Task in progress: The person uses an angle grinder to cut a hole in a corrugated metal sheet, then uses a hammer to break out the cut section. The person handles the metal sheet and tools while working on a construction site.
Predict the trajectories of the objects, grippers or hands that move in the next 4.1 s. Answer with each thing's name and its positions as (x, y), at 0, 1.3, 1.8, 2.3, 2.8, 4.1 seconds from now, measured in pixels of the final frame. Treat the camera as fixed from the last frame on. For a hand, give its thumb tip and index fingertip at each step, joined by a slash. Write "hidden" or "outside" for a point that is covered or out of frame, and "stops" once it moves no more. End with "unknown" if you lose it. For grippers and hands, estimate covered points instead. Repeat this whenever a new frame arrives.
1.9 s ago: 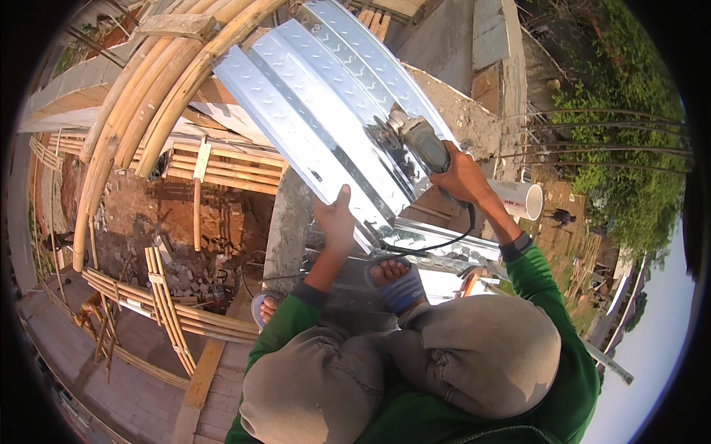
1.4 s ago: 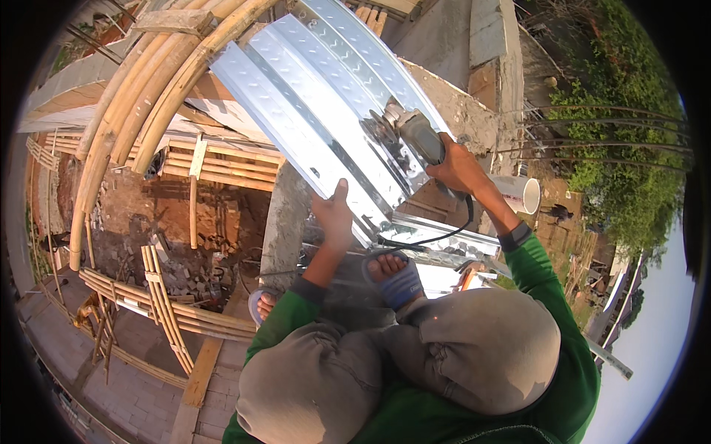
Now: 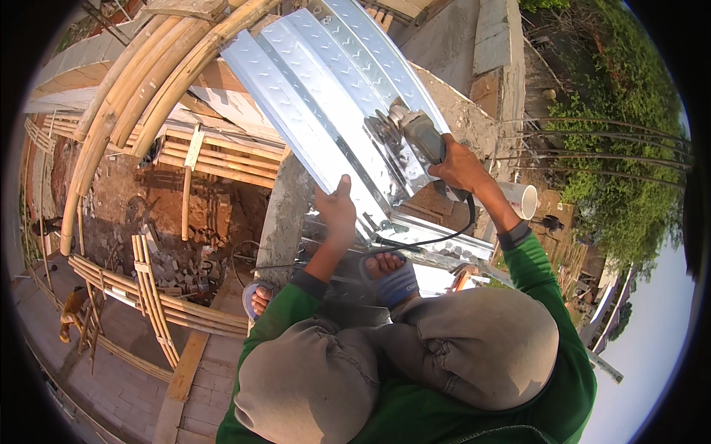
corded angle grinder: (422, 134) (419, 142) (419, 144) (418, 143) (419, 144) (452, 159)
left hand: (345, 176)/(329, 169) (347, 178)/(328, 170) (347, 178)/(326, 170) (347, 177)/(326, 169) (347, 178)/(328, 170) (353, 198)/(355, 209)
right hand: (436, 169)/(445, 143) (429, 179)/(440, 147) (429, 181)/(437, 150) (430, 179)/(438, 149) (430, 180)/(439, 148) (448, 190)/(456, 172)

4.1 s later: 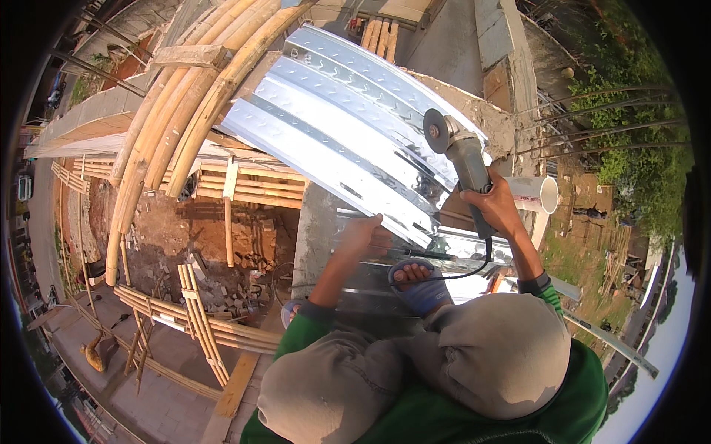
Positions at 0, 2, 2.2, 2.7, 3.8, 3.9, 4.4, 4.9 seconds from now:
corrugated metal sheet: (347, 131) (345, 152) (344, 152) (346, 147) stops
corded angle grinder: (467, 162) (443, 163) (441, 161) (440, 159) (438, 154) stops
left hand: (377, 215)/(382, 224) (365, 217)/(363, 187) (365, 215)/(360, 186) (369, 209)/(356, 178) stops
right hand: (466, 195)/(474, 175) (437, 192)/(450, 176) (436, 192)/(450, 176) (434, 187)/(447, 174) (434, 184)/(449, 169) stops

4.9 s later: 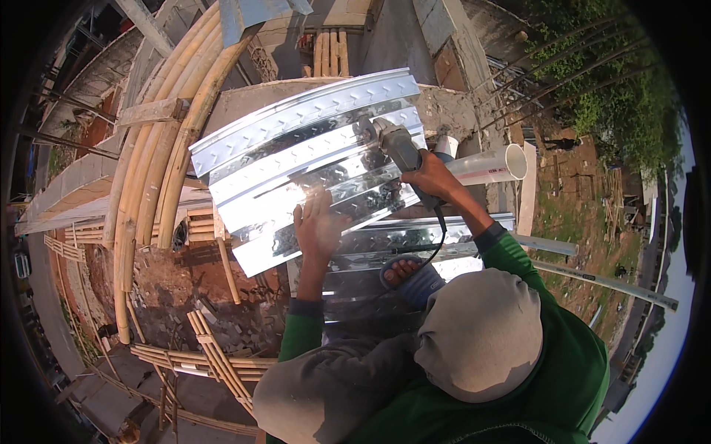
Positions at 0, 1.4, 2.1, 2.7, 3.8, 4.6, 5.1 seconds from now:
corrugated metal sheet: (312, 165) (313, 168) (320, 172) stops
corded angle grinder: (401, 149) (429, 160) (425, 155) (423, 157) (402, 156) stops
left hand: (347, 219)/(327, 193) (218, 203)/(198, 200) (220, 189)/(217, 217) (227, 183)/(221, 201) (241, 186)/(217, 193) stops
right hand: (404, 178)/(416, 163) (427, 188)/(432, 168) (429, 184)/(433, 159) (429, 185)/(435, 156) (415, 184)/(417, 154) stops

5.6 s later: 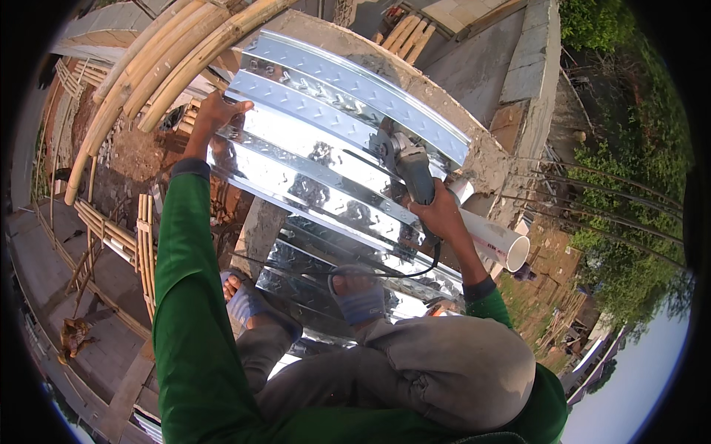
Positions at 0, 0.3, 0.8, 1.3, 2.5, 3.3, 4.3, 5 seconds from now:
corded angle grinder: (414, 172) (430, 175) (423, 175) (422, 172) (421, 169) (433, 174) (425, 176) (416, 174)

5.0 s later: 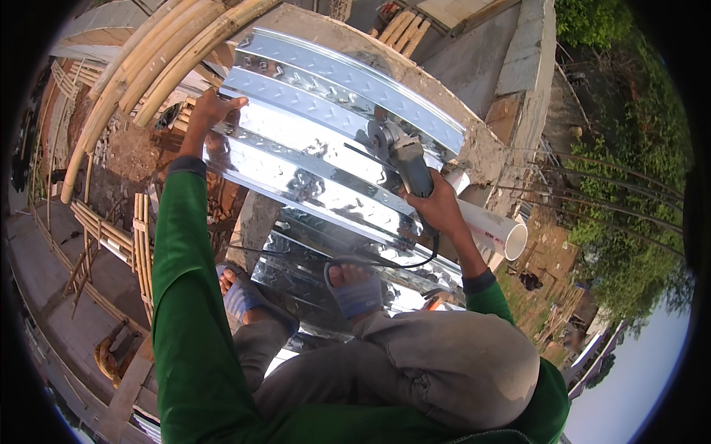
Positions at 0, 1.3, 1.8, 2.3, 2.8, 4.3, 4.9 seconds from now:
corded angle grinder: (411, 164) (410, 166) (411, 168) (418, 166) (414, 164) (423, 171) (426, 168)
right hand: (408, 197)/(423, 171) (406, 199)/(423, 176) (407, 200)/(422, 180) (413, 197)/(427, 176) (408, 194)/(425, 173) (417, 203)/(435, 180) (415, 200)/(437, 177)

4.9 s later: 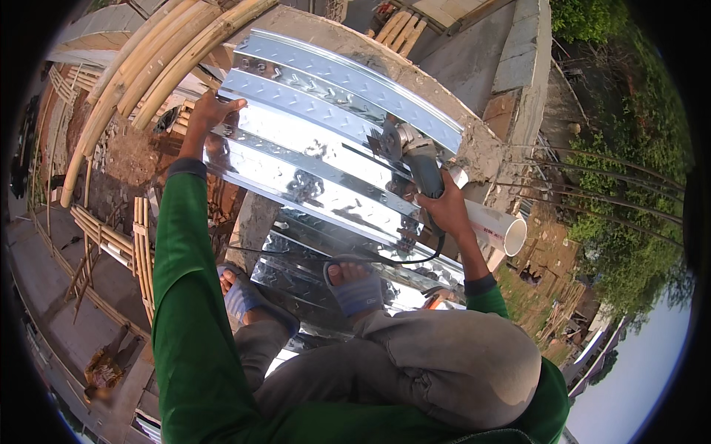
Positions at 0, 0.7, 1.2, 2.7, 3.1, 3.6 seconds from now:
corrugated metal sheet: (328, 137) (321, 140) (311, 128) (373, 124) (364, 124) (375, 123)
corded angle grinder: (423, 165) (434, 171) (442, 174) (445, 202) (431, 183) (416, 172)
left hand: (246, 104)/(218, 100) (205, 140)/(186, 175) (231, 148)/(232, 142) (363, 23)/(351, 25) (282, 133)/(255, 123) (308, 148)/(286, 147)
right hand: (413, 198)/(435, 175) (424, 198)/(440, 176) (429, 201)/(445, 175) (433, 231)/(447, 205) (421, 211)/(436, 183) (412, 205)/(431, 175)

